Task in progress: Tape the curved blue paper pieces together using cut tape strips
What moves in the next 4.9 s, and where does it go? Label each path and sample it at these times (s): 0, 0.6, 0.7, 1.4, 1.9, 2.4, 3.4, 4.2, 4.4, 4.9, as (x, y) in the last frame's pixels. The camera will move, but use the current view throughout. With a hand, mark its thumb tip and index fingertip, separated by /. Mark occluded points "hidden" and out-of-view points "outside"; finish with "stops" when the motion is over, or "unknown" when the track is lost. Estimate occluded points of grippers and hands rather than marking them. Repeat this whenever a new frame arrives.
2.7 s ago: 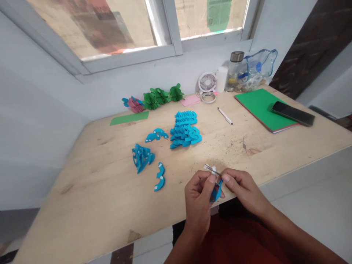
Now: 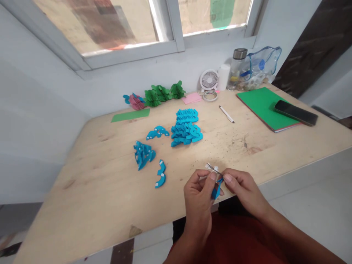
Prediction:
blue-handled thread snips: (219, 173) (219, 173) (219, 173) (220, 173) (222, 175) (223, 176) (231, 169) (242, 154) (245, 154) (264, 141)
thin roll of white tape: (211, 178) hidden hidden hidden hidden hidden (220, 178) (231, 167) (233, 166) (239, 151)
curved blue paper piece: (217, 190) (218, 189) (218, 189) (218, 190) (218, 192) (219, 194) (227, 194) (237, 184) (237, 184) (233, 178)
left hand: (217, 170)/(213, 178) (217, 171)/(215, 179) (217, 171)/(215, 179) (216, 172)/(216, 181) (217, 174)/(218, 183) (217, 176)/(219, 183) (230, 175)/(226, 175) (238, 167)/(236, 166) (240, 168)/(237, 164) (239, 164)/(227, 151)
right hand: (223, 175)/(224, 194) (221, 175)/(224, 194) (221, 175)/(224, 194) (221, 177)/(222, 193) (220, 179)/(221, 192) (221, 180)/(224, 195) (230, 172)/(228, 178) (236, 158)/(238, 165) (239, 157)/(241, 164) (254, 143)/(253, 148)

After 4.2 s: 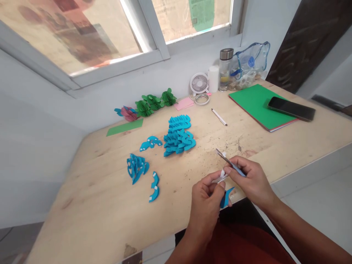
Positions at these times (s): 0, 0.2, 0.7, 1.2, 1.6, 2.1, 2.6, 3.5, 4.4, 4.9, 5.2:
blue-handled thread snips: (231, 164) (234, 163) (253, 147) (263, 105) (258, 103) (262, 101) (254, 97) (244, 96) (237, 134) (202, 168) (198, 170)
thin roll of white tape: (220, 178) (222, 177) (227, 161) (245, 128) (249, 125) (251, 123) (247, 127) (246, 132) (247, 135) stops
curved blue paper piece: (227, 197) (227, 197) (222, 191) (213, 193) (204, 194) (250, 161) (246, 155) hidden (220, 172) (189, 197) (188, 190)
small white tape strip: hidden hidden hidden hidden hidden hidden hidden hidden (223, 162) (190, 183) (186, 172)
left hand: (226, 179)/(227, 175) (228, 179)/(228, 173) (226, 176)/(217, 159) (214, 176)/(218, 168) (204, 179)/(210, 174) (248, 158)/(250, 137) (250, 152)/(251, 139) (248, 148)/(252, 142) (223, 157)/(225, 161) (190, 180)/(191, 182) (188, 175)/(189, 177)
right hand: (224, 169)/(228, 176) (228, 167)/(230, 174) (242, 150)/(243, 155) (260, 108)/(260, 108) (265, 105)/(266, 106) (263, 105)/(263, 104) (259, 99)/(257, 98) (246, 98)/(246, 98) (235, 137)/(235, 138) (205, 171)/(203, 165) (202, 173)/(200, 168)

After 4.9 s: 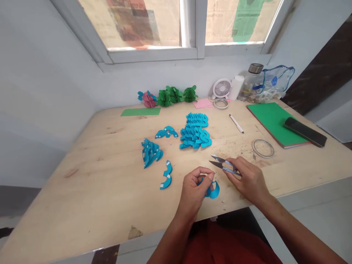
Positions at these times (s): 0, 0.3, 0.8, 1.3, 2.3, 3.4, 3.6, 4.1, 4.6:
blue-handled thread snips: (225, 166) (221, 167) (223, 165) (229, 162) (271, 164) stops
curved blue paper piece: (212, 189) (212, 183) (216, 178) (219, 176) (208, 193) (224, 193) (220, 194) (216, 193) (222, 189)
small white tape strip: (214, 177) (211, 166) (214, 165) (218, 165) (209, 175) (230, 179) (226, 180) (218, 176) hidden
left hand: (216, 173)/(213, 176) (214, 169)/(212, 171) (217, 167)/(213, 168) (221, 166)/(217, 168) (211, 177)/(207, 180) (230, 183)/(227, 183) (226, 184)/(224, 184) (218, 176)/(215, 179) (222, 172)/(223, 181)
right hand: (227, 169)/(226, 164) (224, 170)/(222, 165) (225, 169)/(224, 164) (233, 165)/(230, 161) (238, 170)/(235, 169) (231, 176)/(231, 182) (231, 175)/(231, 181) (224, 176)/(220, 162) (236, 168)/(227, 162)

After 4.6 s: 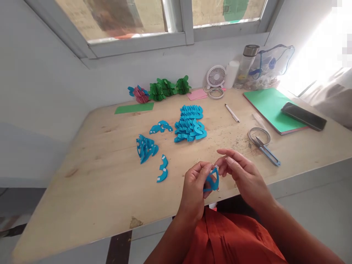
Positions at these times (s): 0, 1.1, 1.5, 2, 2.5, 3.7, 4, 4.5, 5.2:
curved blue paper piece: (212, 180) (202, 169) (203, 174) (209, 174) (211, 175) (205, 178) (209, 181) (208, 176) (204, 178)
left hand: (212, 163)/(214, 172) (208, 167)/(207, 166) (204, 164)/(203, 161) (209, 162)/(212, 162) (212, 162)/(214, 162) (206, 165)/(208, 167) (209, 167)/(211, 170) (210, 166)/(211, 166) (201, 166)/(207, 165)
right hand: (226, 158)/(217, 153) (219, 168)/(216, 153) (215, 165)/(213, 151) (219, 168)/(218, 151) (220, 169)/(219, 150) (218, 175)/(213, 156) (220, 169)/(220, 151) (219, 165)/(216, 154) (216, 170)/(204, 168)

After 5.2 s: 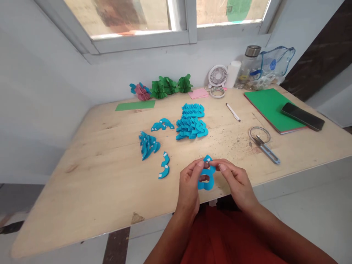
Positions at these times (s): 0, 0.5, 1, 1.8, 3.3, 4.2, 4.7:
curved blue paper piece: (207, 173) (216, 177) (218, 173) (208, 163) (212, 161) (208, 156) (208, 157)
left hand: (205, 161)/(210, 161) (217, 162)/(216, 164) (214, 158)/(215, 157) (212, 171)/(209, 167) (216, 168)/(210, 165) (211, 164)/(207, 159) (211, 165)/(207, 160)
right hand: (219, 165)/(208, 163) (229, 164)/(216, 167) (233, 162)/(218, 166) (256, 146)/(250, 144) (259, 134)/(256, 138) (220, 167)/(213, 168) (218, 166)/(212, 167)

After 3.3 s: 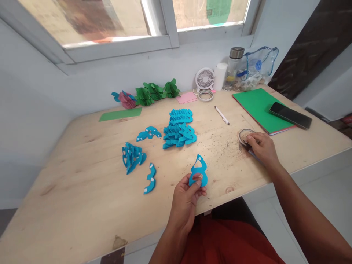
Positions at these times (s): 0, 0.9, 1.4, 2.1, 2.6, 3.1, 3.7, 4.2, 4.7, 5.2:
curved blue paper piece: (199, 172) (193, 168) (193, 168) (201, 168) (205, 168) (201, 168) (196, 170) (193, 170) (187, 167) (186, 167)
left hand: (203, 180)/(198, 176) (197, 177)/(194, 170) (197, 178)/(193, 171) (207, 178)/(204, 176) (210, 177)/(209, 177) (205, 177)/(206, 178) (197, 177)/(200, 175) (192, 175)/(195, 172) (190, 174)/(191, 173) (192, 175)/(190, 175)
right hand: (248, 137)/(246, 142) (206, 180)/(199, 180) (204, 178)/(198, 179) (209, 175)/(204, 179) (213, 175)/(210, 182) (208, 176)/(205, 182) (202, 177)/(195, 179) (196, 178)/(187, 176) (195, 177)/(188, 174) (203, 178)/(197, 172)

